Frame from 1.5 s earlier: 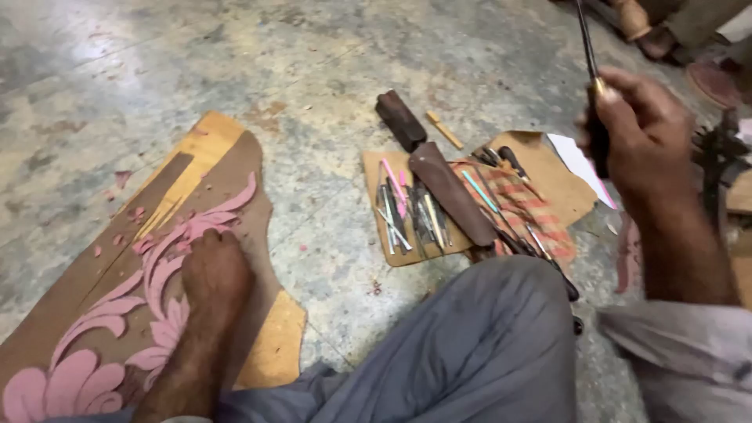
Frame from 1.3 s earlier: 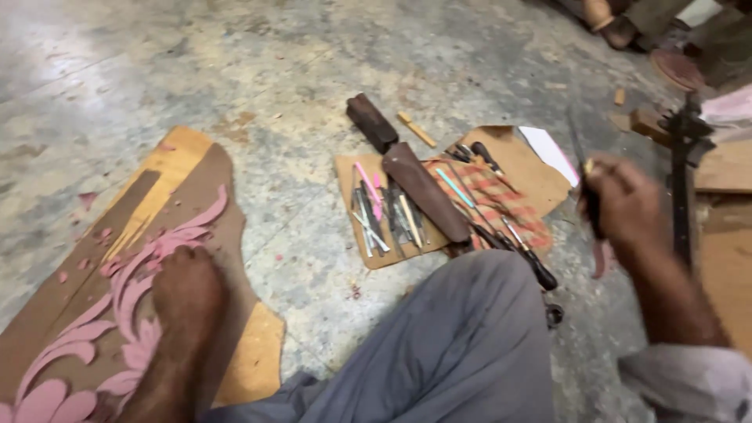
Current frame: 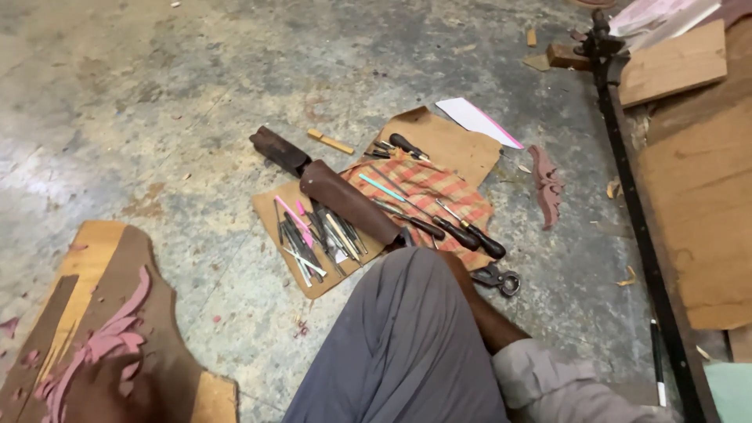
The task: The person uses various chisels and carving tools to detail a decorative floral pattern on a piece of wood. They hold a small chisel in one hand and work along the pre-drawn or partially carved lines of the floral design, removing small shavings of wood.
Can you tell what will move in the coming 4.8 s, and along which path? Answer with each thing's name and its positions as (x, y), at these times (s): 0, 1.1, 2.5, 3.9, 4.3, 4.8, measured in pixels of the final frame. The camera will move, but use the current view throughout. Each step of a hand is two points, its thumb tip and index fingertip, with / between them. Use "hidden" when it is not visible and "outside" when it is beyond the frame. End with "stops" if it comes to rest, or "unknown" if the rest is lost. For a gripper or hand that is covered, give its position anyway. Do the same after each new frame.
steel gouge with dark brown handle: (414, 221) (409, 217) (81, 411) (105, 371) (107, 355) (108, 367)
left hand: (137, 360)/(127, 343) (103, 415)/(84, 398) (89, 368)/(104, 371) (104, 348)/(96, 362) (103, 342)/(102, 355) (104, 354)/(104, 371)
right hand: (416, 272)/(418, 268) (396, 216)/(404, 217) outside/(88, 399) (96, 392)/(90, 365) (96, 373)/(94, 346) (89, 392)/(104, 362)

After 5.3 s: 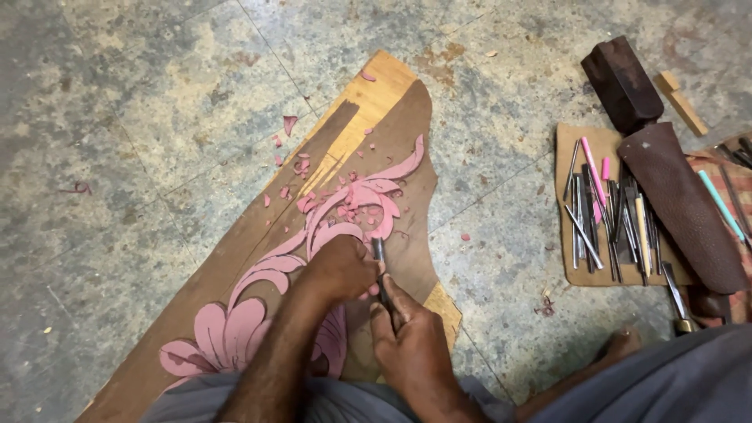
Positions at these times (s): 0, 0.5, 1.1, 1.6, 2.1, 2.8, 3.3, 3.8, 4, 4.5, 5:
steel gouge with dark brown handle: (385, 286) (382, 278) (382, 270) (385, 271) (385, 272) (382, 285) (382, 280) (393, 268) (402, 272) (382, 291) (353, 302)
left hand: (377, 266)/(374, 280) (376, 264)/(370, 279) (374, 255)/(366, 261) (377, 251)/(365, 259) (374, 257)/(363, 262) (372, 273)/(366, 285) (369, 266)/(363, 273) (363, 243)/(363, 242) (366, 237)/(363, 233) (366, 234)/(355, 235) (356, 270)/(348, 268)
right hand: (375, 306)/(382, 277) (377, 301)/(375, 275) (377, 294)/(383, 263) (382, 295)/(387, 267) (380, 298)/(387, 267) (374, 311)/(379, 281) (378, 308)/(380, 274) (384, 289)/(396, 258) (392, 283)/(393, 272) (373, 316)/(383, 290) (327, 336)/(367, 283)

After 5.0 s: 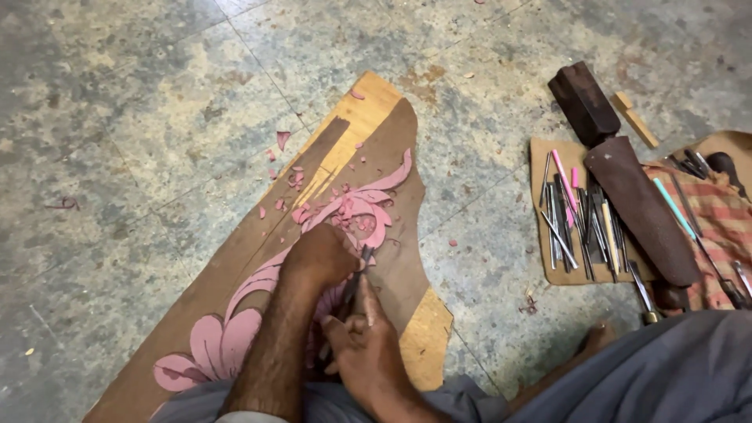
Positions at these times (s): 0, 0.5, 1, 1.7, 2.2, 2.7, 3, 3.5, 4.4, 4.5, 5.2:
steel gouge with dark brown handle: (350, 294) (342, 300) (357, 302) (350, 303) (342, 305) (351, 298) (374, 269) (360, 295) (355, 293) (355, 294) (355, 304)
left hand: (352, 265)/(344, 264) (344, 261)/(343, 257) (360, 269)/(356, 267) (344, 266)/(341, 273) (344, 267)/(339, 268) (353, 260)/(350, 257) (364, 247)/(363, 247) (361, 265)/(354, 271) (354, 259)/(349, 269) (355, 260)/(352, 269) (356, 270)/(349, 263)
right hand: (327, 323)/(362, 275) (316, 319)/(333, 278) (345, 326)/(346, 289) (336, 328)/(363, 275) (324, 325)/(357, 281) (339, 316)/(360, 277) (371, 290)/(369, 248) (345, 315)/(367, 268) (341, 311)/(366, 271) (343, 309)/(364, 269) (347, 321)/(345, 298)

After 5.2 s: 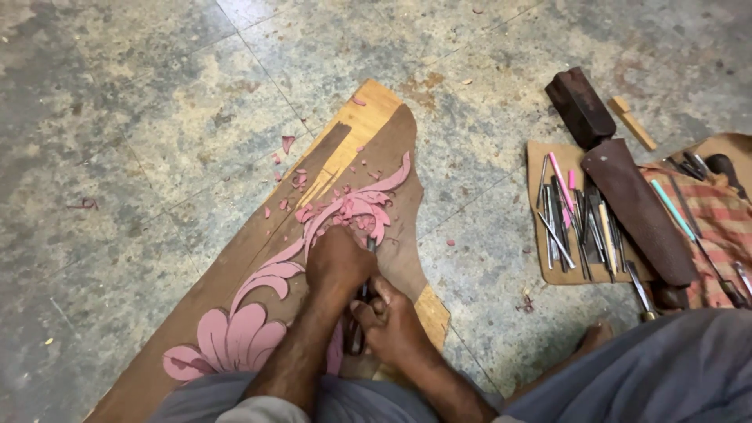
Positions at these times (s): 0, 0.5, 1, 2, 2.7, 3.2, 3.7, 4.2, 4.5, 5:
steel gouge with dark brown handle: (363, 291) (364, 292) (358, 297) (369, 281) (347, 292) (369, 292) (358, 294) (350, 291) (360, 292) (372, 287)
left hand: (364, 259)/(357, 253) (363, 251)/(355, 248) (354, 257)/(351, 269) (359, 253)/(351, 250) (353, 259)/(345, 262) (373, 263)/(363, 257) (360, 252)/(350, 260) (359, 253)/(350, 248) (366, 259)/(363, 256) (370, 248)/(361, 245)
right hand: (355, 307)/(353, 286) (355, 307)/(364, 268) (347, 314)/(363, 273) (357, 297)/(371, 259) (328, 301)/(356, 263) (361, 302)/(358, 285) (343, 308)/(367, 268) (338, 300)/(363, 269) (352, 300)/(349, 283) (364, 299)/(383, 262)

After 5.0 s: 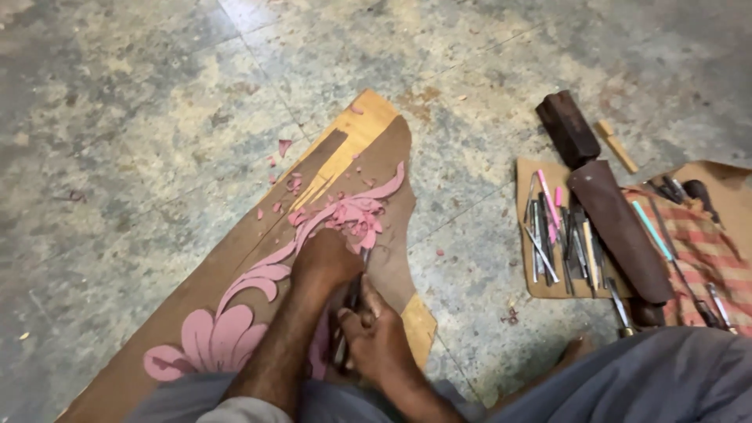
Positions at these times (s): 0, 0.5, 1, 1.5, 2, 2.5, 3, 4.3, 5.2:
steel gouge with dark brown handle: (351, 301) (343, 303) (350, 297) (353, 302) (360, 287) (347, 307) (350, 307) (355, 303) (347, 305)
left hand: (352, 261)/(343, 258) (343, 264)/(332, 262) (345, 261)/(340, 258) (347, 269)/(341, 265) (355, 248)/(356, 249) (359, 275)/(313, 202) (359, 272)/(316, 206) (361, 271)/(320, 209) (344, 262)/(337, 258)
right hand: (343, 313)/(364, 276) (335, 317)/(349, 282) (343, 308)/(349, 276) (346, 312)/(355, 278) (356, 303)/(364, 268) (340, 317)/(353, 284) (344, 321)/(357, 284) (349, 316)/(360, 284) (337, 318)/(356, 284)

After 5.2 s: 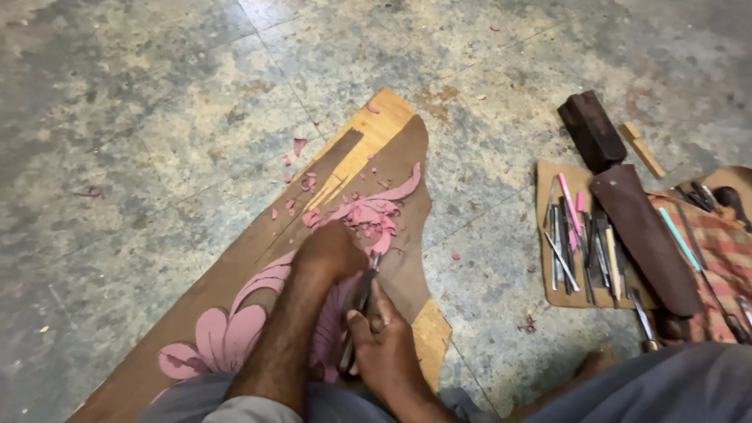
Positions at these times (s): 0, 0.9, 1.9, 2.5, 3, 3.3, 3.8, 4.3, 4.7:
steel gouge with dark brown handle: (362, 304) (363, 296) (369, 295) (369, 303) (362, 302) (361, 309) (380, 292) (353, 317) (354, 305)
left hand: (359, 261)/(352, 256) (358, 259)/(352, 255) (363, 262)/(356, 260) (361, 265)/(353, 264) (357, 264)/(350, 259) (360, 266)/(349, 265) (359, 256)/(357, 252) (355, 237)/(341, 245) (355, 267)/(346, 260)
right hand: (352, 317)/(371, 283) (354, 309)/(370, 271) (364, 308)/(375, 269) (360, 315)/(372, 277) (352, 313)/(365, 275) (354, 321)/(366, 285) (372, 306)/(397, 266) (343, 327)/(364, 288) (349, 312)/(367, 273)

